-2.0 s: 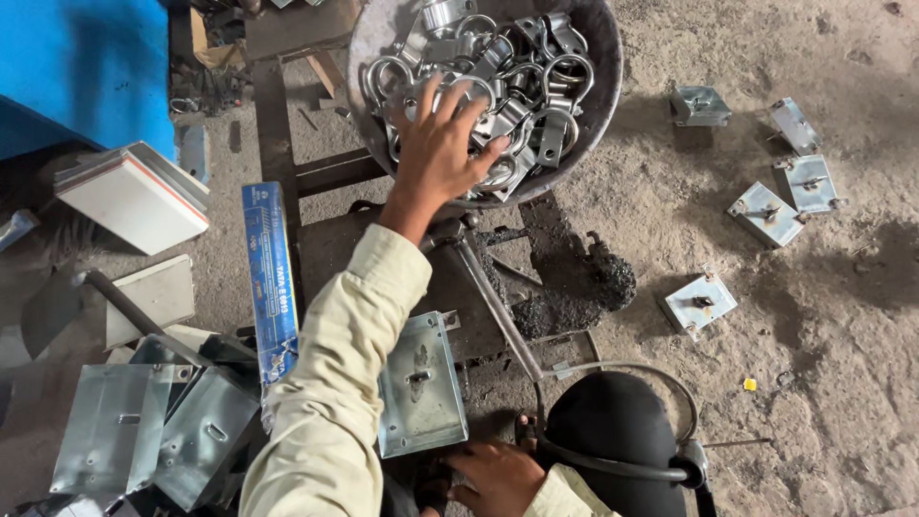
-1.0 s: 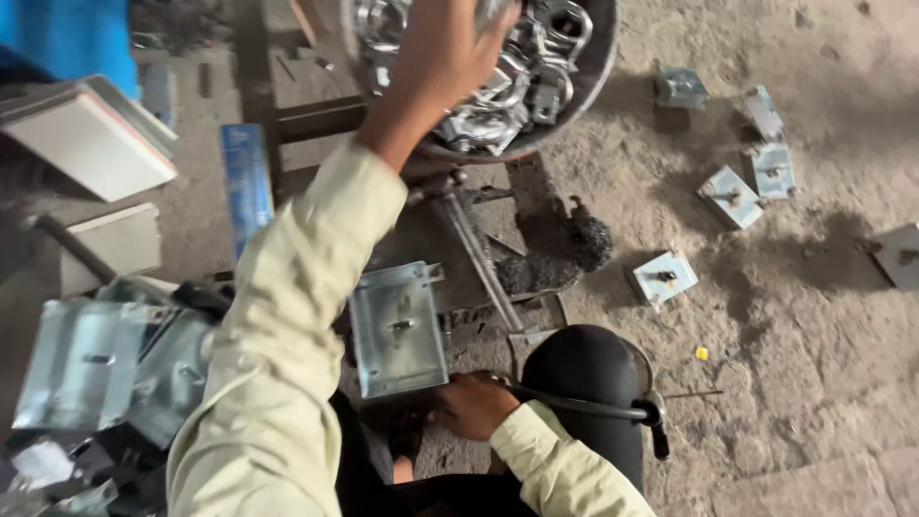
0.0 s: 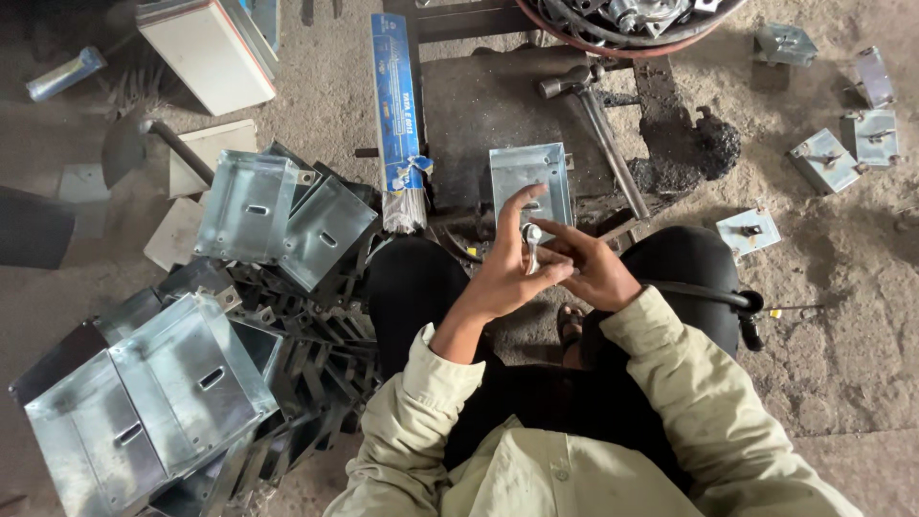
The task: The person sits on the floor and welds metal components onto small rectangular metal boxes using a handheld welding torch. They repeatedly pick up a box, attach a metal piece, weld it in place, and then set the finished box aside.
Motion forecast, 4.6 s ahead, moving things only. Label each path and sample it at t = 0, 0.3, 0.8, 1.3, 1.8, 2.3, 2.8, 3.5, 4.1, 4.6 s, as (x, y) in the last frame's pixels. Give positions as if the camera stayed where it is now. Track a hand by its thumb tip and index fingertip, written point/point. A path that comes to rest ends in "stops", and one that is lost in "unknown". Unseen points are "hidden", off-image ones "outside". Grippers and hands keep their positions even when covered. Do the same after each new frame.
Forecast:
galvanized metal box: (530, 187) (530, 187) (530, 187) (530, 187) (530, 187) (530, 187) (530, 187) (497, 155) (500, 150) (503, 144)
steel ring latch: (531, 244) (520, 213) (534, 206) (541, 208) (541, 205) (546, 198) (532, 209) (479, 169) hidden hidden
ball-peen hammer: (605, 139) (605, 139) (605, 139) (609, 133) (623, 228) (783, 398) (553, 245) (601, 230) (543, 230) (548, 211)
left hand: (562, 268)/(538, 188) (517, 232)/(505, 202) (545, 247)/(541, 230) (546, 252)/(552, 242) (558, 256)/(552, 237) (561, 248)/(557, 229) (555, 261)/(548, 241) (508, 92)/(483, 122) (504, 87)/(491, 123) (503, 81)/(491, 118)
right hand: (546, 273)/(538, 219) (554, 201)/(542, 198) (546, 206)/(546, 196) (614, 189)/(633, 178) (616, 278)/(620, 260) (625, 290)/(618, 278) (567, 263)/(580, 264) (603, 252)/(599, 249) (565, 255)/(568, 232) (565, 227)/(561, 210)

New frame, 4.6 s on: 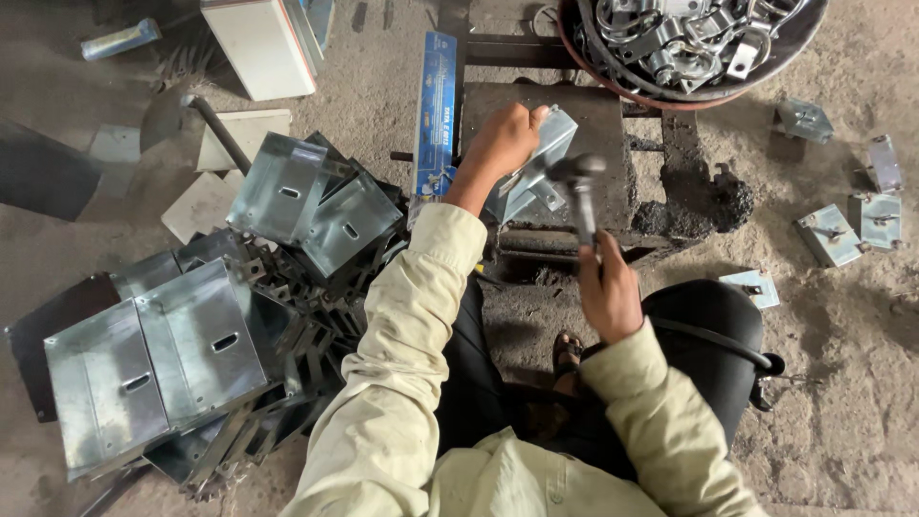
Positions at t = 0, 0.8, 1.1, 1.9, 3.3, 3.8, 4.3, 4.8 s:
galvanized metal box: (536, 165) (510, 141) (533, 160) (531, 172) stops
steel ring latch: hidden (512, 137) (533, 155) (527, 159) (522, 163) stops
ball-peen hammer: (586, 223) (616, 202) (632, 196) stops
black welding electrode holder: (767, 379) (767, 379) (777, 366) (797, 339) (581, 222) stops
left hand: (544, 110)/(525, 141) (483, 167)/(495, 169) (512, 201)/(497, 222) (524, 162)/(530, 150) (516, 162)/(522, 155) stops
right hand: (587, 247)/(584, 232) (607, 212)/(603, 212) (780, 258)/(752, 258) (834, 360)/(800, 335) (543, 245)/(593, 222) (538, 245)/(586, 221) stops

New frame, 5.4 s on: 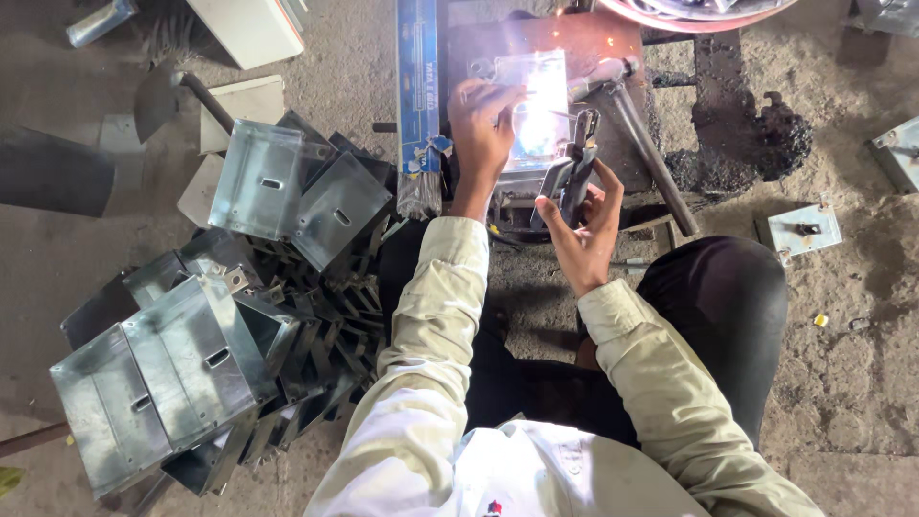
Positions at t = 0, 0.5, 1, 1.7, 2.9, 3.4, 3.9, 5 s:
galvanized metal box: (528, 113) (528, 113) (528, 113) (528, 113) (528, 113) (528, 113) (534, 110) (590, 192)
steel ring latch: (526, 101) (527, 101) (524, 102) (527, 100) (527, 100) (523, 97) (536, 91) (601, 177)
black welding electrode holder: (573, 177) (589, 172) (572, 174) (573, 173) (687, 190) (815, 312) (817, 349) (888, 458)
left hand: (517, 100)/(526, 90) (516, 99)/(522, 87) (516, 98)/(519, 92) (514, 100)/(524, 88) (520, 94)/(521, 86) (521, 104)/(480, 76) (587, 153)/(489, 134) (506, 219)/(589, 228)
right hand: (539, 201)/(592, 161) (550, 201)/(607, 164) (540, 201)/(597, 159) (543, 200)/(595, 156) (703, 183)/(723, 153) (862, 347)/(825, 327) (787, 323)/(788, 357) (632, 162)/(699, 102)

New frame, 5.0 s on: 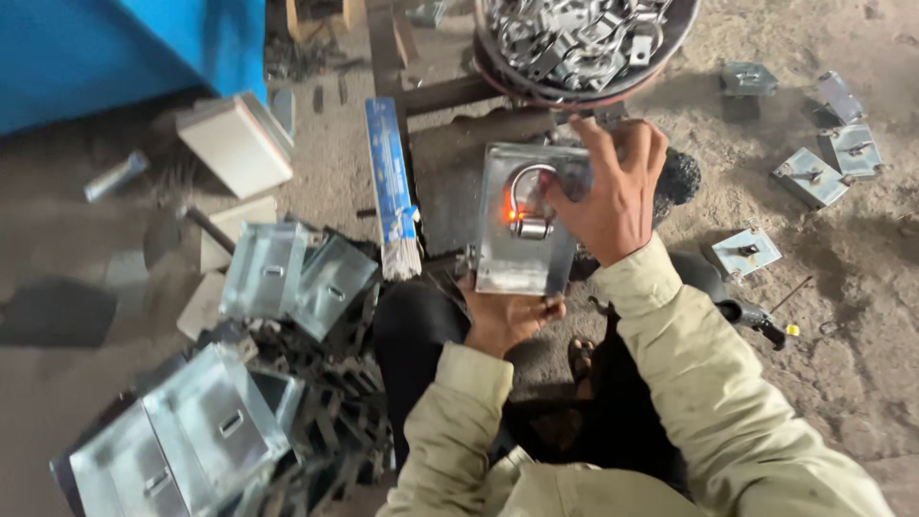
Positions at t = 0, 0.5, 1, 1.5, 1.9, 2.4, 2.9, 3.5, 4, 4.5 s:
galvanized metal box: (528, 220) (522, 217) (509, 212) (513, 208) (504, 196) (498, 189) stops
steel ring latch: (533, 205) (524, 215) (507, 232) (508, 198) (504, 185) stops
black welding electrode holder: (754, 319) (754, 319) (754, 319) (754, 319) (771, 278) (560, 212) (549, 199) (567, 206) (561, 197) (563, 197)
left hand: (473, 260)/(541, 257) (468, 254)/(546, 252) (465, 255)/(538, 253) (480, 255)/(457, 184) (471, 243)/(452, 204) (449, 240)/(447, 213) (430, 213)/(427, 199) stops
right hand: (547, 185)/(573, 134) (537, 198)/(547, 198) (666, 280)/(674, 271) (809, 386)/(763, 395) (832, 287)/(791, 273) (543, 253)/(579, 213) (519, 250)/(560, 205) (528, 246)/(561, 203) stops

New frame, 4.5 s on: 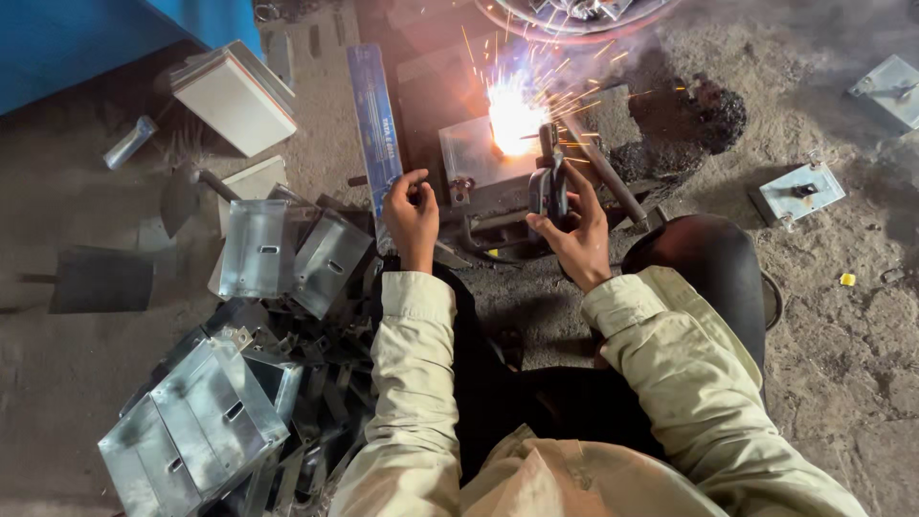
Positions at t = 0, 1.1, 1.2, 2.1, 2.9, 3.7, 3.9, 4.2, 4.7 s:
black welding electrode holder: (549, 184) (542, 188) (539, 193) (488, 222) (433, 226) (437, 222) (439, 221) (441, 219) (448, 213)
left hand: (425, 184)/(422, 171) (426, 183)/(424, 171) (428, 184)/(425, 172) (379, 189)/(375, 179) (376, 187)/(373, 178) stops
right hand: (534, 219)/(562, 169) (528, 224)/(562, 165) (524, 225)/(559, 166) (534, 227)/(536, 182) (497, 234)/(476, 221) stops

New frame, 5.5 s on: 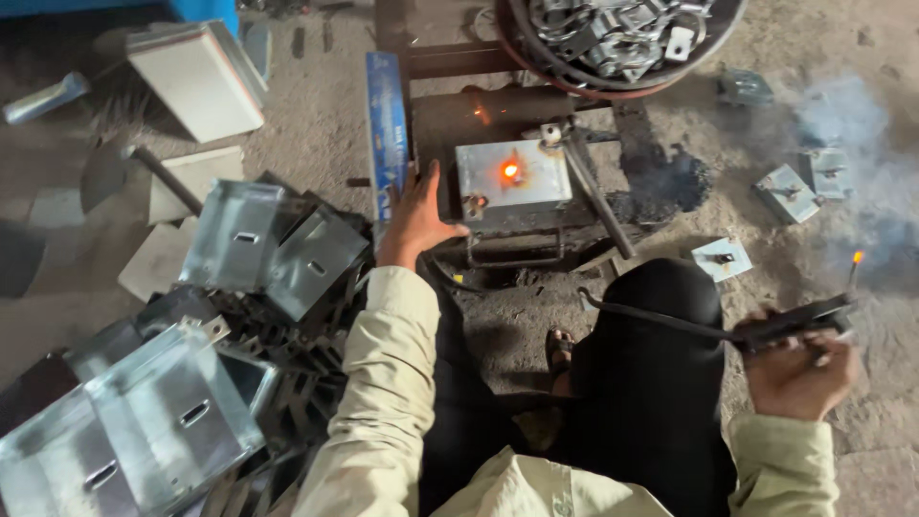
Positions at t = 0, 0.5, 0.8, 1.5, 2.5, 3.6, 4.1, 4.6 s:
galvanized metal box: (513, 180) (508, 193) (569, 191) hidden (798, 311) stops
steel ring latch: (513, 167) (503, 175) (542, 188) hidden (801, 320) stops
black welding electrode holder: (793, 323) (725, 359) stops
galvanized metal box: (172, 414) (172, 414) (172, 414) (172, 414) (396, 212) (517, 245) (512, 253) (512, 253)
steel ring latch: hidden hidden hidden hidden hidden hidden (559, 38) (541, 50)
left hand: (463, 230)/(432, 159) (479, 225)/(438, 177) (544, 241)/(539, 233) (361, 318)/(316, 297) (386, 234)/(376, 211) (505, 298)/(512, 304) (559, 182)/(561, 143) (527, 103)/(526, 80)
right hand: (831, 337)/(800, 328) (754, 376)/(752, 385) (671, 369)/(660, 382) (594, 382)/(602, 389) (508, 300)/(515, 296) (510, 350)/(511, 332) (502, 351)/(492, 319) (499, 351)/(490, 324)

